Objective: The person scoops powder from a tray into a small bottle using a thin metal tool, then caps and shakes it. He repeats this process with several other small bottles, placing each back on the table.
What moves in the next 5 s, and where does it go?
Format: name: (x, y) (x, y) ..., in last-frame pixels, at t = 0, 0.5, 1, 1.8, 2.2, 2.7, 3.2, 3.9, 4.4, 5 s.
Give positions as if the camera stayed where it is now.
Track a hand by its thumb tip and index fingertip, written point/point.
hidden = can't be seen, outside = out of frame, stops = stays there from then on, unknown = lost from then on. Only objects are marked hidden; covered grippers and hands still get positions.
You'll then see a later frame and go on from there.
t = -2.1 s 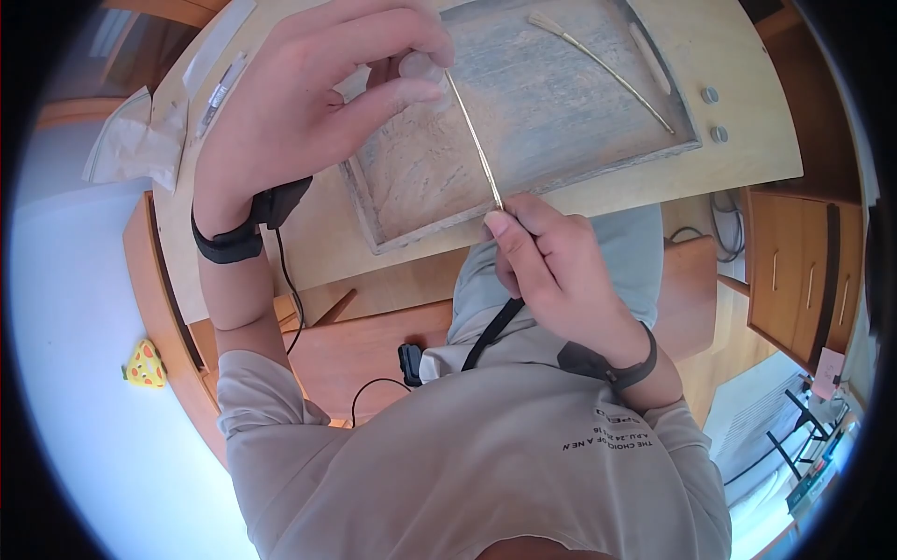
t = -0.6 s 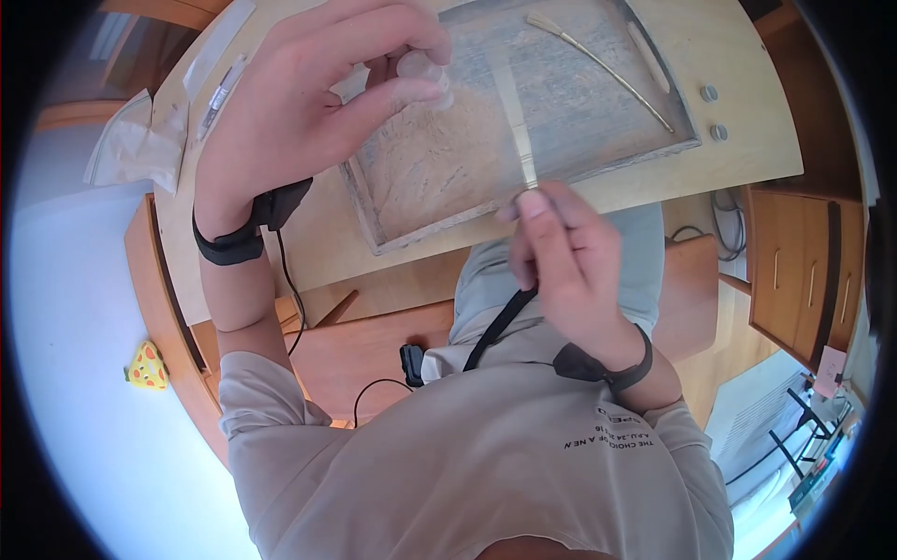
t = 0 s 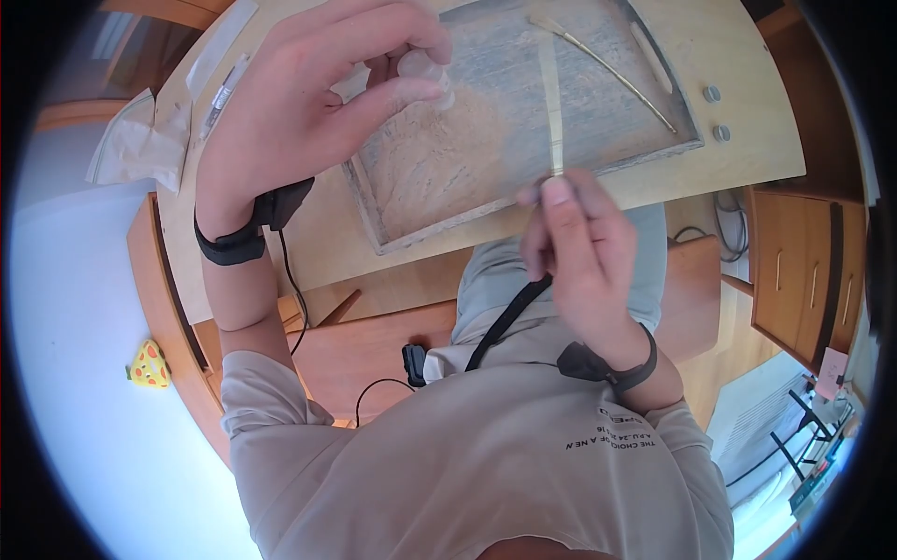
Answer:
thin gold spoon: (554, 123) (480, 151) (545, 130) (566, 117) (567, 113) (474, 146) (524, 138) (490, 151) (518, 149) (494, 146)
small clear glass bottle: (426, 78) (430, 76) (427, 71) (425, 67) (425, 66) (422, 68) (446, 69) (443, 75) (454, 78) (444, 72)
left hand: (428, 93)/(434, 64) (426, 90)/(438, 62) (414, 91)/(428, 58) (404, 81)/(421, 47) (402, 82)/(419, 48) (400, 85)/(422, 53) (403, 75)/(421, 48) (416, 97)/(424, 62) (415, 94)/(445, 46) (415, 100)/(440, 47)
right hand: (537, 190)/(524, 207) (514, 210)/(497, 226) (529, 199)/(523, 215) (528, 201)/(523, 204) (512, 204)/(518, 209) (494, 221)/(497, 220) (529, 205)/(528, 211) (516, 243)/(519, 247) (524, 222)/(517, 227) (510, 229)/(502, 243)

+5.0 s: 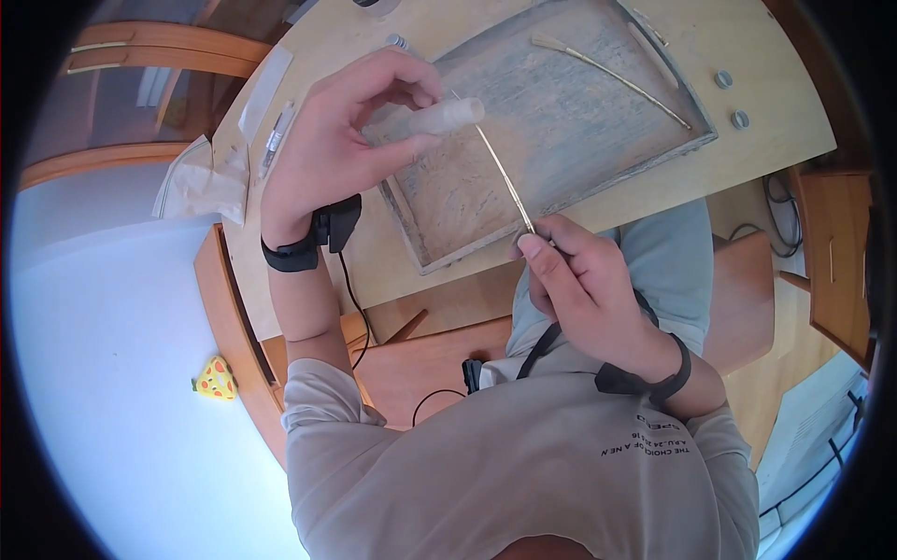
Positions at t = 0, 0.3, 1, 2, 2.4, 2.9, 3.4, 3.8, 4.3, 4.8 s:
thin gold spoon: (503, 174) (539, 153) (568, 145) (679, 124) stops
small clear glass bottle: (443, 118) (375, 79) (319, 77) hidden hidden hidden (324, 91) stops
small clear glass bottle: hidden hidden (362, 88) (358, 86) (358, 72) (457, 135) (484, 124) (472, 121) (459, 135) (457, 131)
silver screw cap: hidden hidden (350, 82) (344, 81) (326, 64) (433, 112) (485, 104) (501, 110) (481, 130) (484, 125)
left hand: (429, 142)/(438, 94) (371, 100)/(389, 53) (326, 81)/(323, 75) (344, 87)/(341, 73) (341, 76)/(344, 46) (441, 141)/(452, 75) (472, 157)/(485, 100) (454, 142)/(472, 98) (452, 163)/(464, 120) (443, 151)/(455, 111)
right hand: (524, 247)/(521, 260) (552, 222)/(541, 240) (581, 204)/(566, 223) (698, 156)/(701, 169) (703, 140)/(717, 150) (526, 207)/(551, 158) (490, 170)/(505, 124) (485, 136)/(512, 110) (475, 149)/(484, 111) (492, 140)/(500, 101)

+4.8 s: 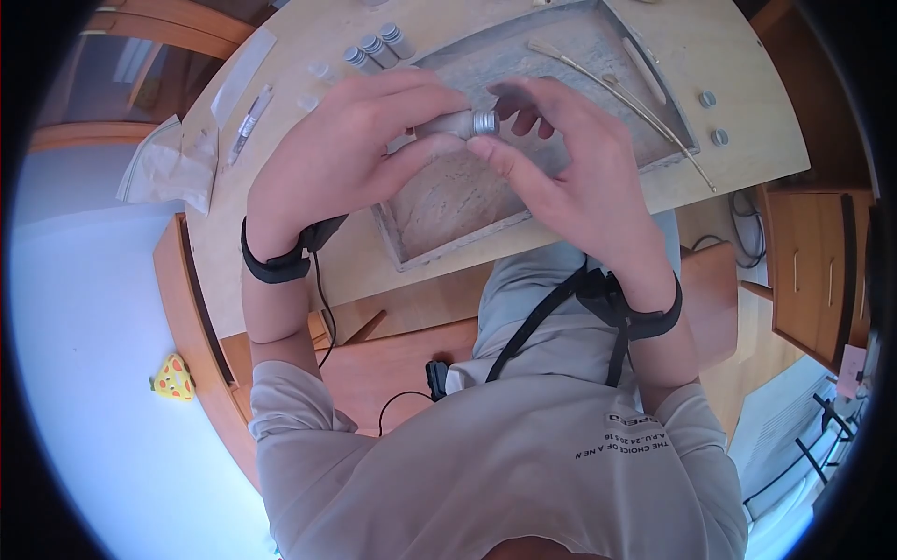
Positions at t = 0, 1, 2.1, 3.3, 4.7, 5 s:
thin gold spoon: (670, 134) (670, 134) (670, 134) (670, 134) (574, 189) (550, 190)
small clear glass bottle: (451, 127) (442, 142) (412, 126) (421, 127) (426, 114) (429, 118)
silver screw cap: (485, 123) (481, 142) (737, 135) (729, 149) stops
left hand: (440, 145)/(457, 105) (440, 155)/(460, 135) (412, 143)/(418, 111) (430, 137)/(422, 109) (430, 109)/(419, 86) (422, 97)/(417, 87)
right hand: (494, 138)/(506, 101) (500, 160)/(481, 137) (726, 131)/(739, 113) (727, 152)/(737, 146) (620, 216)/(591, 222) (595, 219)/(571, 221)

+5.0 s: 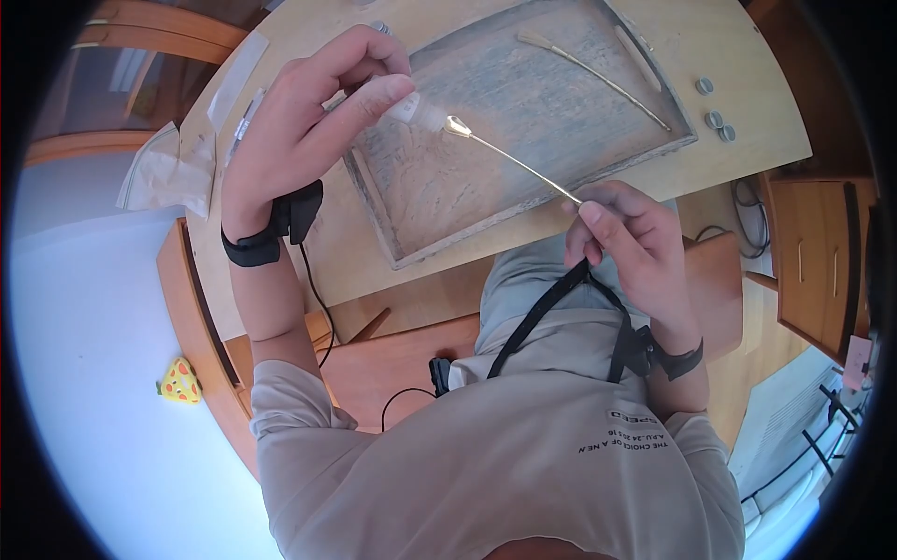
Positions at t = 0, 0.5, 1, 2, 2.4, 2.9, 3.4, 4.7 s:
thin gold spoon: (541, 178) (514, 158) (493, 150) (505, 167) (520, 179) (529, 175) (535, 171) (498, 181)
small clear glass bottle: (413, 109) (419, 101) (409, 93) (404, 85) (403, 97) (412, 110) stops
left hand: (402, 88)/(397, 79) (399, 85)/(404, 76) (376, 74)/(392, 64) (380, 89)/(391, 59) (393, 94)/(395, 77) (417, 117)/(403, 84) (409, 122)/(411, 88) (393, 122)/(413, 96)
right hand: (589, 206)/(565, 210) (548, 204)/(549, 179) (513, 189)/(526, 159) (545, 190)/(519, 225) (560, 206)/(536, 232) (552, 217)/(548, 218) (557, 212)/(553, 206) (521, 233)/(510, 234)

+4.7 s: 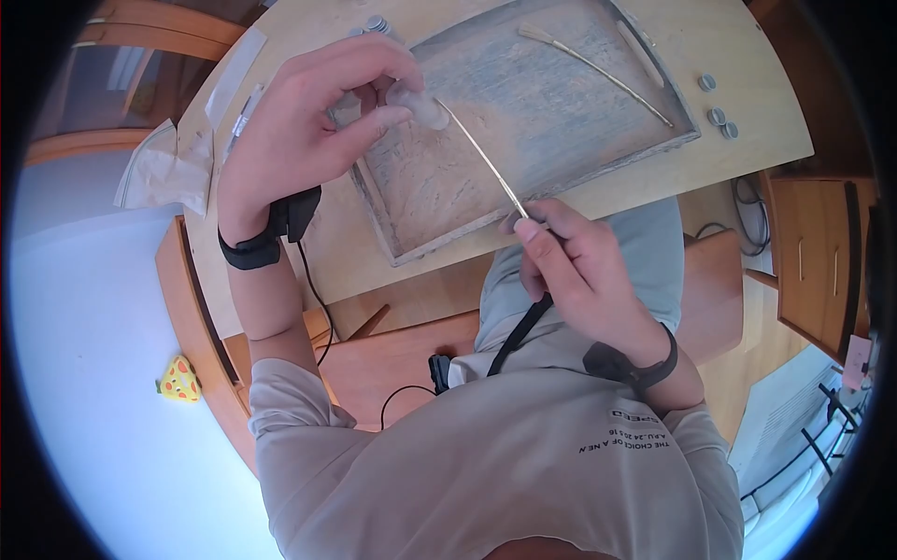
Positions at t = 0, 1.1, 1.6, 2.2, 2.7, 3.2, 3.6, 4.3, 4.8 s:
thin gold spoon: (499, 176) (510, 158) (495, 145) (487, 149) (508, 160) (527, 165) (539, 150) (500, 163) (534, 146)
small clear glass bottle: (416, 105) (408, 80) (402, 80) (389, 75) (387, 70) (402, 99) (407, 102) (415, 106) (417, 103)
left hand: (391, 116)/(412, 90) (356, 83)/(381, 56) (350, 81)/(371, 56) (354, 86)/(364, 48) (348, 87)/(364, 54) (378, 111)/(397, 81) (385, 115)/(403, 94) (401, 123)/(417, 95) (396, 119)/(411, 92)
right hand: (523, 229)/(511, 230) (531, 198)/(541, 169) (528, 173)/(513, 191) (540, 164)/(512, 209) (555, 185)/(531, 219) (554, 209)/(559, 198) (558, 200)/(558, 193) (530, 205)/(521, 216) (543, 195)/(532, 218)

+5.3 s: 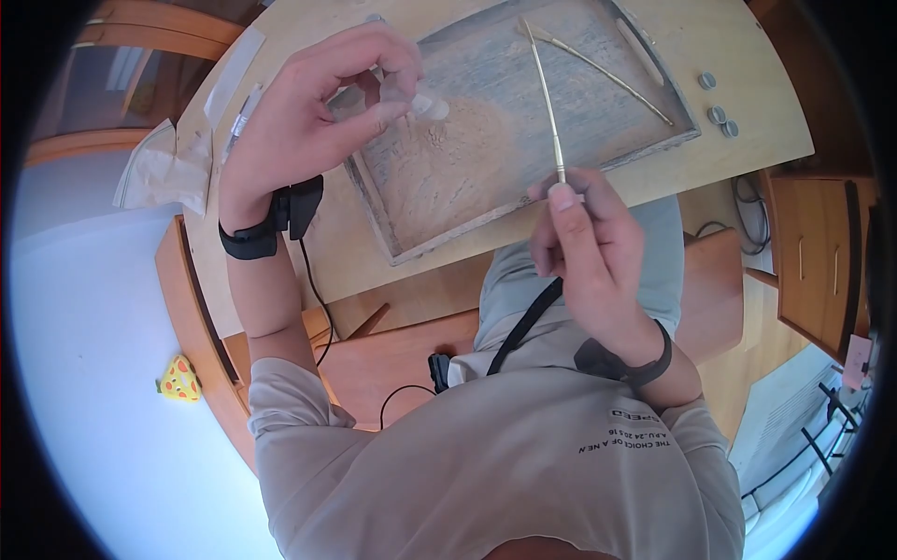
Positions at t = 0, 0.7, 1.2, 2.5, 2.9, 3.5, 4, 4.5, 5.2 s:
thin gold spoon: (554, 132) (519, 148) (551, 140) (467, 162) (511, 144) (511, 138) (466, 166) (547, 125) (492, 148)
left hand: (394, 111)/(407, 94) (396, 123)/(400, 102) (399, 118)/(404, 89) (402, 106)/(409, 86) (401, 102)/(419, 78) (415, 101)/(404, 85) (412, 94)/(394, 89) (395, 111)/(414, 84) (403, 124)/(395, 106)
right hand: (559, 188)/(534, 200) (523, 208)/(512, 219) (526, 207)/(520, 221) (488, 220)/(494, 211) (510, 206)/(505, 207) (494, 204)/(484, 196) (480, 216)/(474, 220) (522, 186)/(496, 205) (492, 209)/(489, 235)

